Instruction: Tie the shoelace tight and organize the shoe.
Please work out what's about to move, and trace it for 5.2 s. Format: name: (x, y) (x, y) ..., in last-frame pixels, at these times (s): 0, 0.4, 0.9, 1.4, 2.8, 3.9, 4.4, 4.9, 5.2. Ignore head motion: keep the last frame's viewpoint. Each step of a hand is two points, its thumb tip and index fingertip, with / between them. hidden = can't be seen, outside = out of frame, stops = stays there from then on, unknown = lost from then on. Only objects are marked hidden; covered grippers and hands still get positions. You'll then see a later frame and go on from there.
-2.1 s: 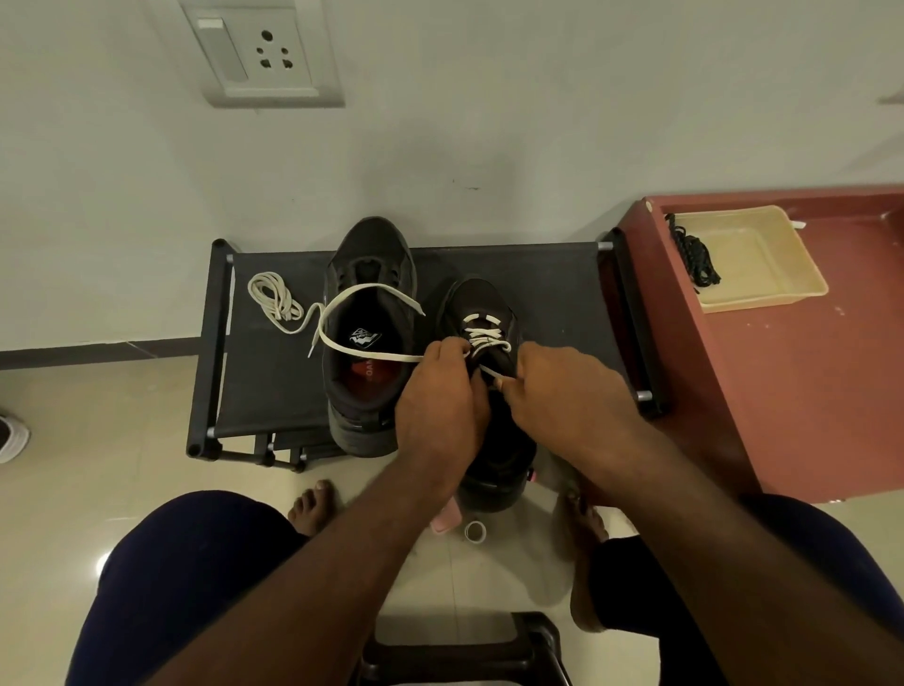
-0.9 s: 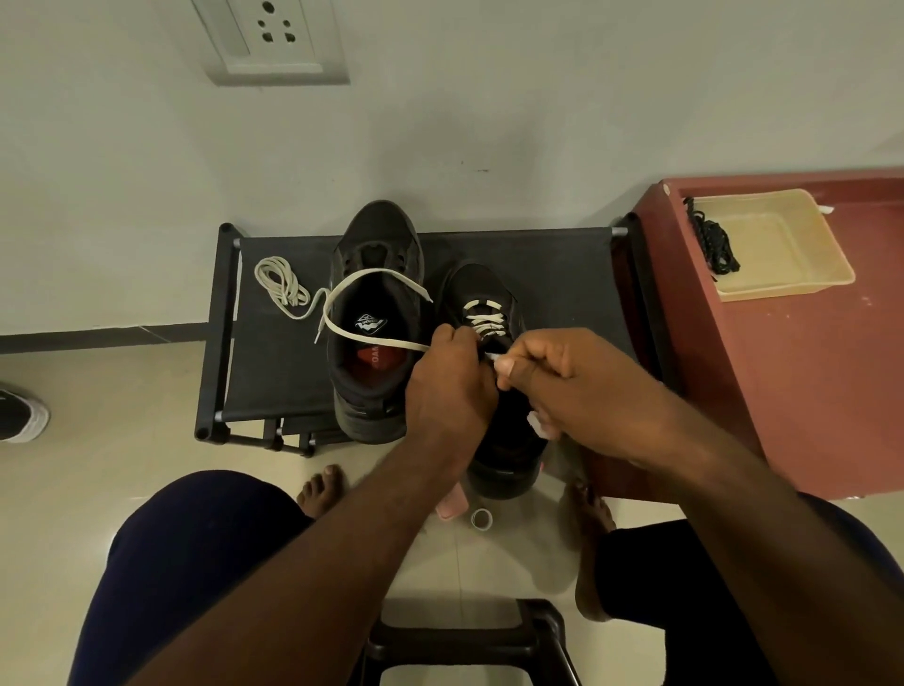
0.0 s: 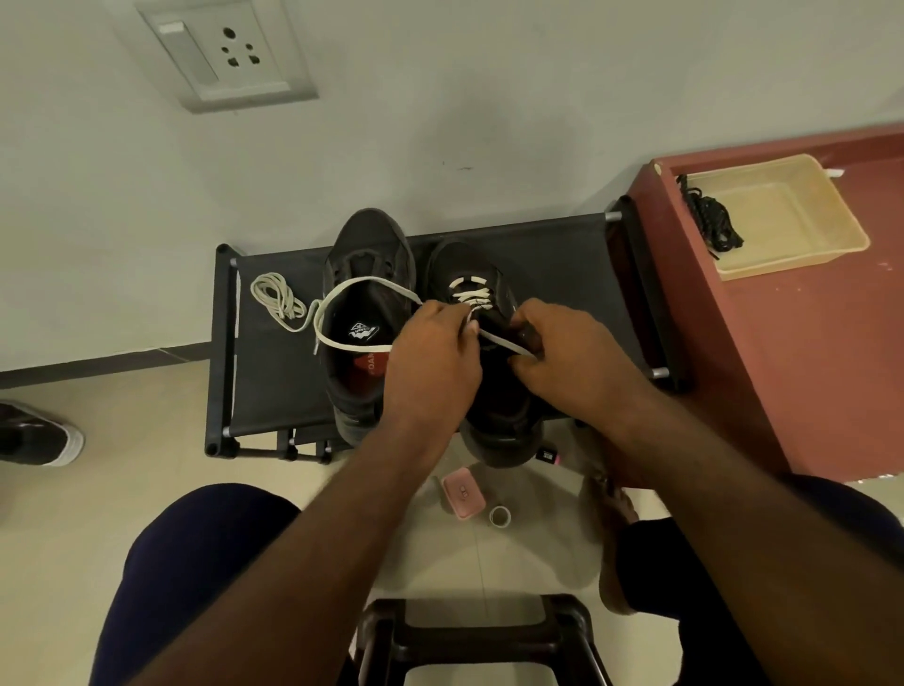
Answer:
black shoe with white lacing: (489, 356) (484, 352) (498, 361) (498, 361) (502, 346) (495, 340) (488, 339) (495, 339) (495, 335)
white shoelace: (476, 306) (459, 309) (459, 297) (495, 275) (487, 284) stops
left hand: (468, 316)/(469, 306) (416, 327)/(425, 306) (431, 257)/(432, 221) (472, 287)/(460, 242) (492, 330)/(482, 338) (510, 358)/(506, 344) (504, 344)/(489, 336) (489, 333)/(484, 330) (487, 332)/(485, 331)
right hand: (510, 358)/(509, 330) (484, 332)/(489, 313) (458, 331)/(458, 335) (525, 288)/(505, 280) (511, 305)/(511, 307) (541, 277)/(536, 275) (549, 271)/(548, 269) (503, 306)/(506, 306) (500, 308)/(500, 308)

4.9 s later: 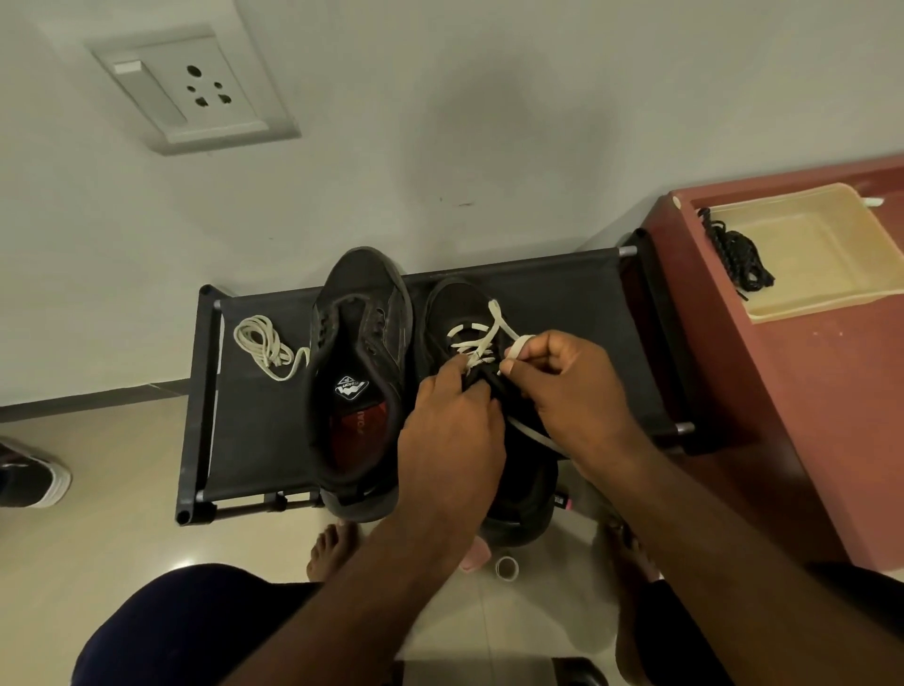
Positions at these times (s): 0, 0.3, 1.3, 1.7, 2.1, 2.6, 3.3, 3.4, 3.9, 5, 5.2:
white shoelace: (489, 339) (487, 339) (481, 340) (481, 340) (483, 338) (483, 339) (483, 343) (478, 348) (466, 365) (454, 389) (462, 391)
left hand: (490, 393)/(485, 385) (488, 391)/(487, 387) (480, 371)/(498, 372) (471, 381)/(474, 368) (477, 377)/(480, 366) (475, 388)/(484, 372) (482, 385)/(492, 387) (474, 386)/(487, 390) (432, 354)/(445, 372) (413, 324)/(420, 382) (434, 329)/(446, 385)
right hand: (506, 361)/(509, 361) (503, 363)/(503, 363) (502, 363)/(504, 362) (512, 353)/(517, 353) (503, 360)/(503, 357) (504, 370)/(498, 381) (507, 397)/(506, 358) (503, 398)/(512, 344) (507, 396)/(495, 351) (513, 375)/(544, 304) (512, 372)/(543, 306)

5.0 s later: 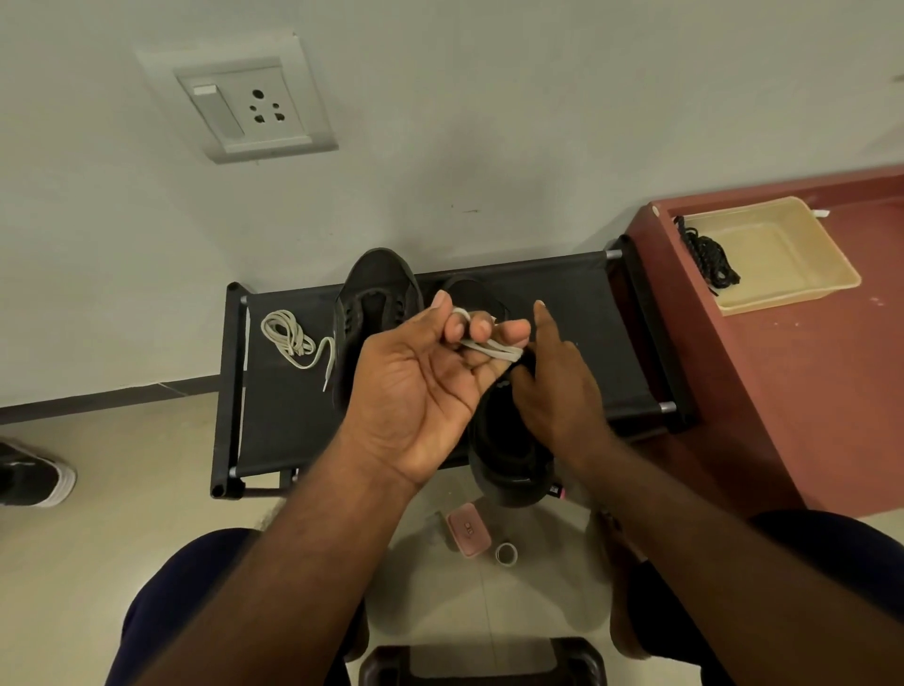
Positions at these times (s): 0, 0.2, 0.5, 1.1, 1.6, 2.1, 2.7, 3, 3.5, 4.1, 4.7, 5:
white shoelace: (486, 345) (492, 347) (490, 343) (503, 350) (516, 347) (501, 337) (508, 347) (490, 343) (485, 339) stops
left hand: (451, 296)/(462, 336) (468, 300)/(481, 340) (491, 349)/(511, 341) (478, 341)/(486, 309) (508, 344)/(509, 335) (469, 318)/(470, 312) (504, 365)/(492, 353) (477, 372)/(486, 376) (470, 374)/(485, 374) (472, 373)/(484, 372) (462, 366)/(475, 353) (464, 360)/(475, 368)
right hand: (518, 357)/(544, 295) (517, 355)/(544, 297) (514, 351)/(509, 305) (521, 326)/(517, 331) (529, 322)/(524, 323) (537, 327)/(533, 317) (550, 299)/(548, 294) (504, 366)/(502, 366) (486, 364)/(484, 365) (486, 368)/(482, 361) (498, 368)/(483, 359) (497, 366)/(483, 359)

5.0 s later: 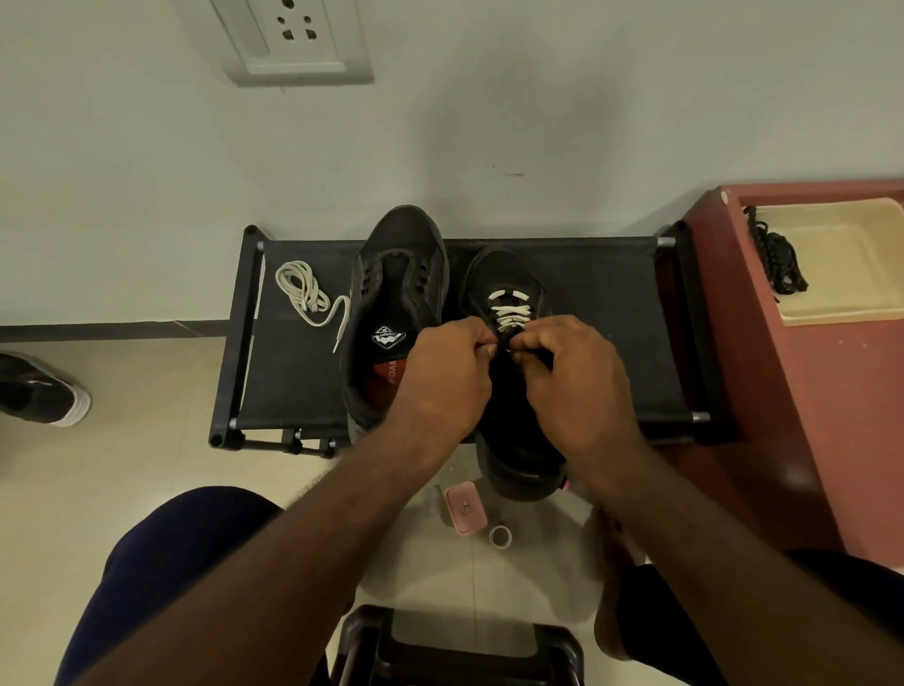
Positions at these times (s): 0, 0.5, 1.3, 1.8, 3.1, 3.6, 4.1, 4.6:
left hand: (487, 339)/(498, 349) (469, 315)/(478, 328) (483, 353)/(485, 343) (467, 297)/(482, 303) (480, 339)/(479, 357) (458, 310)/(441, 346) (487, 346)/(488, 362) (487, 356)/(490, 377)
right hand: (522, 350)/(507, 340) (509, 366)/(499, 358) (525, 346)/(518, 363) (523, 334)/(494, 353) (511, 360)/(501, 363) (502, 357)/(488, 345) (521, 368)/(498, 348) (532, 354)/(506, 335)

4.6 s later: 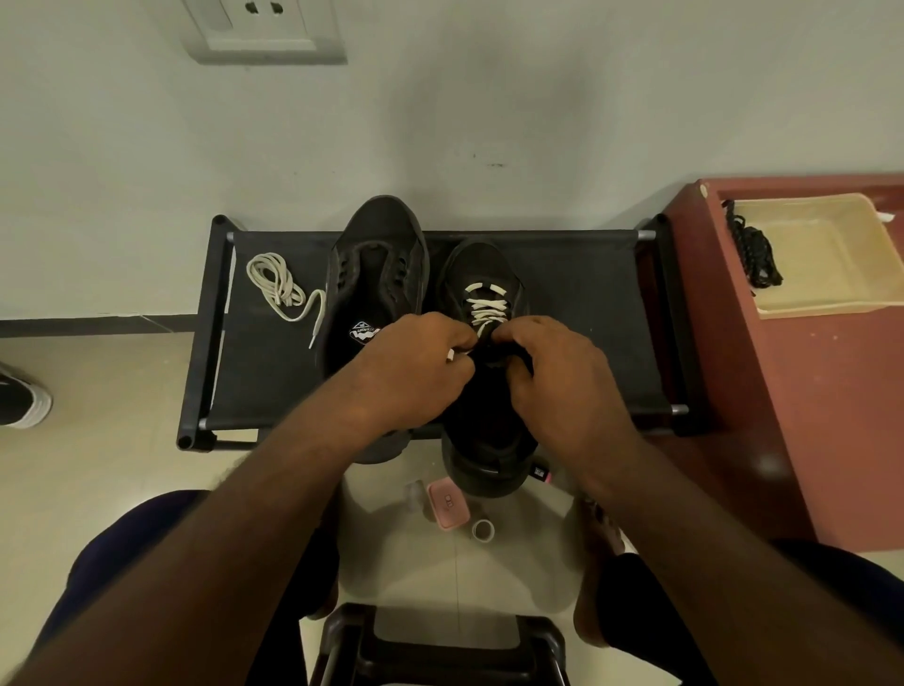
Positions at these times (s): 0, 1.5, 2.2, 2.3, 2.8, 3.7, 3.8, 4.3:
white shoelace: (486, 311) (508, 319) (494, 318) (493, 316) (490, 309) (485, 306) (486, 306) (498, 306)
left hand: (467, 351)/(470, 373) (502, 327)/(516, 286) (506, 317)/(519, 272) (489, 305)/(505, 286) (499, 328)/(500, 330) (505, 329)/(502, 328) (505, 331)/(501, 327) (517, 335)/(517, 293)
right hand: (512, 349)/(486, 330) (533, 321)/(526, 298) (521, 307)/(500, 311) (528, 296)/(499, 298) (524, 350)/(511, 342) (525, 340)/(509, 337) (525, 338)/(511, 338) (583, 288)/(581, 280)

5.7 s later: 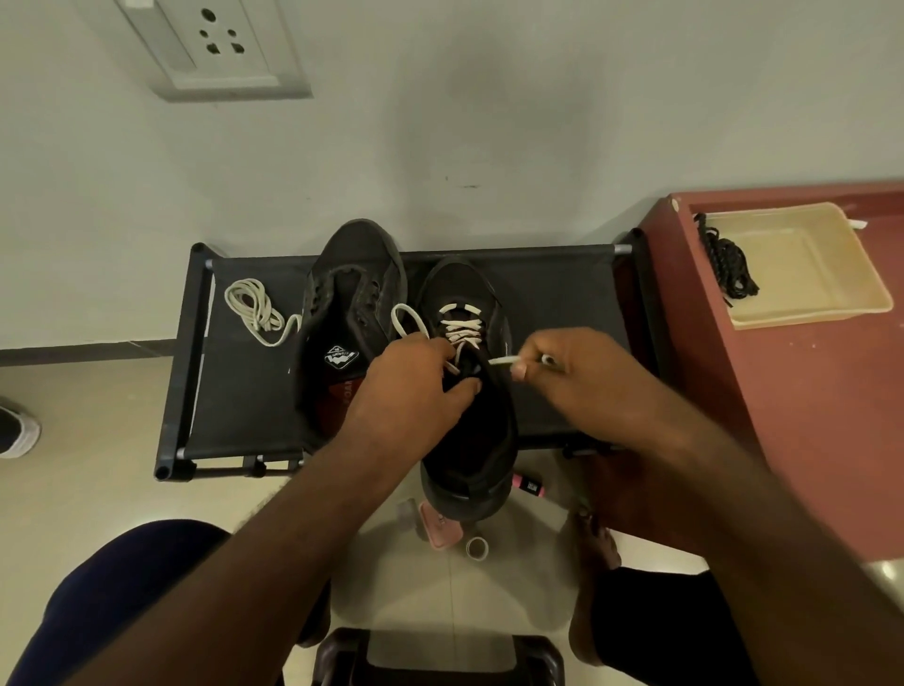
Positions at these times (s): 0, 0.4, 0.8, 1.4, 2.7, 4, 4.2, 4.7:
black shoe with white lacing: (469, 389) (486, 387) (491, 389) (481, 388) (462, 396) stops
white shoelace: (466, 337) (477, 334) (477, 333) (470, 328) (496, 312) (472, 334) (472, 338) (457, 342)
left hand: (477, 372)/(459, 347) (464, 349)/(455, 361) (486, 350)/(481, 373) (460, 335)/(460, 347) (507, 351)/(513, 355) (472, 352)/(474, 297) (490, 333)/(494, 282) (322, 261)/(353, 271)
right hand: (511, 364)/(514, 380) (553, 323)/(552, 316) (505, 338)/(505, 358) (508, 337)/(516, 350) (494, 318)/(500, 326) (486, 338)/(476, 358) (487, 332)/(480, 348) (529, 352)/(519, 363)

